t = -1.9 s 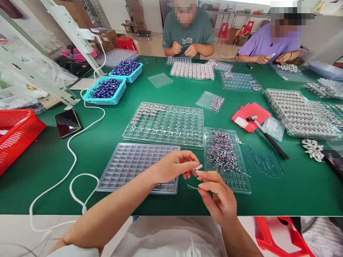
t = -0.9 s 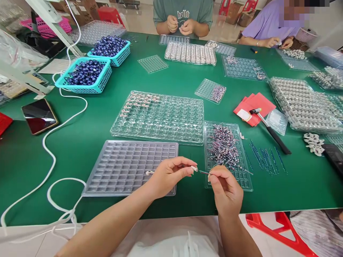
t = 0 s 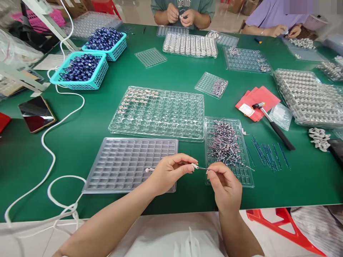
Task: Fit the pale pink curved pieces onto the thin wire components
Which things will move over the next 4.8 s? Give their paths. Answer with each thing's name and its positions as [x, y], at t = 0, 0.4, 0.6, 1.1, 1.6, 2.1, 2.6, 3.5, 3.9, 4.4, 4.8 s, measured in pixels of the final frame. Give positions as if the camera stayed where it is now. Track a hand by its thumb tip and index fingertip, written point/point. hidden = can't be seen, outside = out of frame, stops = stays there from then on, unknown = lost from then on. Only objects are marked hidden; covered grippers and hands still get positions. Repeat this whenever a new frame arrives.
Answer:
pale pink curved piece: [195, 166] [195, 166] [195, 165] [194, 166] [194, 166] [197, 167] [196, 168] [198, 171] [198, 173] stops
left hand: [195, 168]/[197, 165] [196, 168]/[197, 166] [196, 168]/[196, 166] [195, 168]/[196, 165] [195, 168]/[196, 165] [194, 169]/[198, 166] [194, 169]/[198, 167] [194, 171]/[199, 171] [194, 173]/[200, 171] [194, 174]/[201, 173] [194, 174]/[202, 174]
right hand: [211, 172]/[209, 173] [209, 174]/[209, 173] [209, 175]/[208, 173] [209, 174]/[208, 173] [209, 173]/[208, 173] [205, 172]/[202, 169] [204, 173]/[199, 169] [205, 177]/[201, 174] stops

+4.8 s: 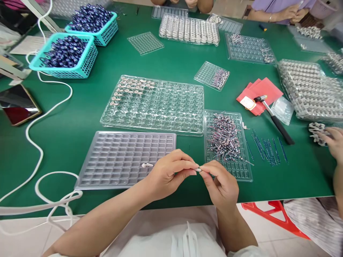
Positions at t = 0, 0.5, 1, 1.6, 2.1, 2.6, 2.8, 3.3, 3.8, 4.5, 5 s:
pale pink curved piece: [198, 170] [197, 169] [196, 167] [151, 170] stops
pale pink curved piece: hidden hidden hidden hidden hidden hidden [182, 123] [194, 161] [188, 162] [180, 163] hidden
thin wire component: hidden hidden hidden hidden hidden hidden hidden hidden [214, 165] [199, 166] [200, 167]
left hand: [193, 170]/[201, 170] [195, 171]/[199, 169] [195, 169]/[198, 168] [146, 158]/[149, 153] [140, 91]/[136, 93] [143, 86]/[140, 92] [178, 122]/[174, 112] [194, 162]/[196, 160] [191, 166]/[196, 169] [198, 167]/[193, 172] [200, 167]/[193, 171]
right hand: [204, 174]/[200, 171] [203, 174]/[201, 171] [202, 172]/[198, 168] [201, 176]/[196, 169] [201, 171]/[196, 166] [229, 168]/[225, 164] [235, 160]/[231, 159] [224, 155]/[221, 158] [223, 169]/[220, 171] [203, 172]/[198, 170] [205, 170]/[201, 169]

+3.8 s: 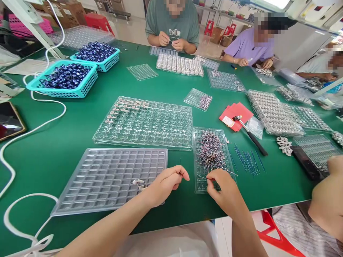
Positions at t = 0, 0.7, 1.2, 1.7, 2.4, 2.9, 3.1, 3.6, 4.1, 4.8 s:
pale pink curved piece: [179, 174] [172, 176] hidden hidden [177, 178] [176, 178] [178, 177] [182, 175] [186, 172] [188, 173]
thin wire component: [203, 177] [189, 178] [190, 178] [192, 180] [194, 180] [194, 180] [194, 179] [196, 176] [198, 174] [196, 173]
left hand: [181, 178]/[186, 181] [188, 178]/[184, 184] [190, 177]/[184, 183] [192, 177]/[186, 184] [193, 178]/[187, 185] [191, 178]/[184, 185] [188, 176]/[182, 182] [187, 168]/[190, 173] [191, 176]/[191, 172] [191, 179]/[192, 172]
right hand: [211, 180]/[208, 182] [193, 184]/[188, 181] [194, 181]/[191, 179] [198, 181]/[195, 181] [200, 180]/[198, 180] [201, 180]/[198, 180] [203, 179]/[200, 178] [204, 177]/[203, 175] [205, 178]/[204, 176] [202, 176]/[200, 177]

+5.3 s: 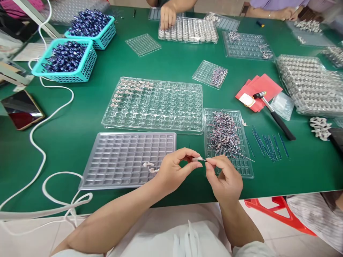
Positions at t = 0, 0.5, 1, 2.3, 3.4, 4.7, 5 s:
pale pink curved piece: [198, 158] [198, 160] [200, 163] [203, 167] [153, 162] stops
left hand: [200, 163]/[199, 159] [198, 162]/[201, 160] [200, 167]/[202, 164] [202, 168]/[207, 168] [138, 114]/[137, 109] [197, 159]/[200, 155] [200, 157]/[199, 156]
right hand: [208, 165]/[206, 163] [206, 166]/[203, 162] [205, 168]/[206, 165] [208, 170]/[206, 168] [211, 170]/[207, 165] [226, 154]/[220, 153] [225, 156]/[219, 156]

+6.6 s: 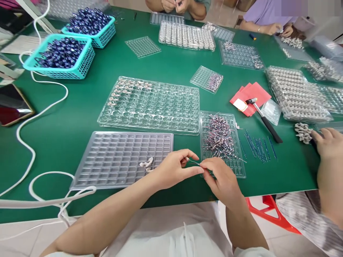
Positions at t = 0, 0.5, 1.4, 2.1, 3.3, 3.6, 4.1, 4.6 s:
thin wire component: [195, 163] [196, 162] [199, 167] [202, 166] [205, 163] [204, 161] stops
left hand: [203, 170]/[197, 163] [195, 161]/[192, 166] [199, 163]/[194, 169] [196, 165]/[196, 171] [193, 156]/[195, 160] [193, 153]/[200, 153] [195, 152]/[196, 149] [197, 158]/[196, 153]
right hand: [205, 170]/[199, 167] [200, 168]/[196, 164] [203, 169]/[201, 170] [206, 167]/[204, 168] [213, 164]/[211, 165] stops

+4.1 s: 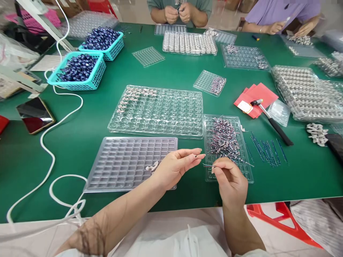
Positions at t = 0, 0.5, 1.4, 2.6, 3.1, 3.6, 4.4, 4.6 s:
pale pink curved piece: [195, 156] [197, 159] [199, 161] [200, 162] [200, 161] [201, 163] [203, 165] [204, 166]
left hand: [199, 156]/[200, 153] [201, 162]/[200, 157] [202, 166]/[202, 159] [201, 166]/[204, 160] [202, 165]/[204, 159] [202, 167]/[205, 161] [201, 165]/[203, 165] [200, 167]/[205, 167]
right hand: [217, 168]/[216, 168] [217, 167]/[216, 167] [215, 166]/[214, 167] [209, 168]/[206, 167] [210, 167]/[208, 167] [209, 167]/[205, 165] [209, 170]/[207, 167] [210, 171]/[208, 170]

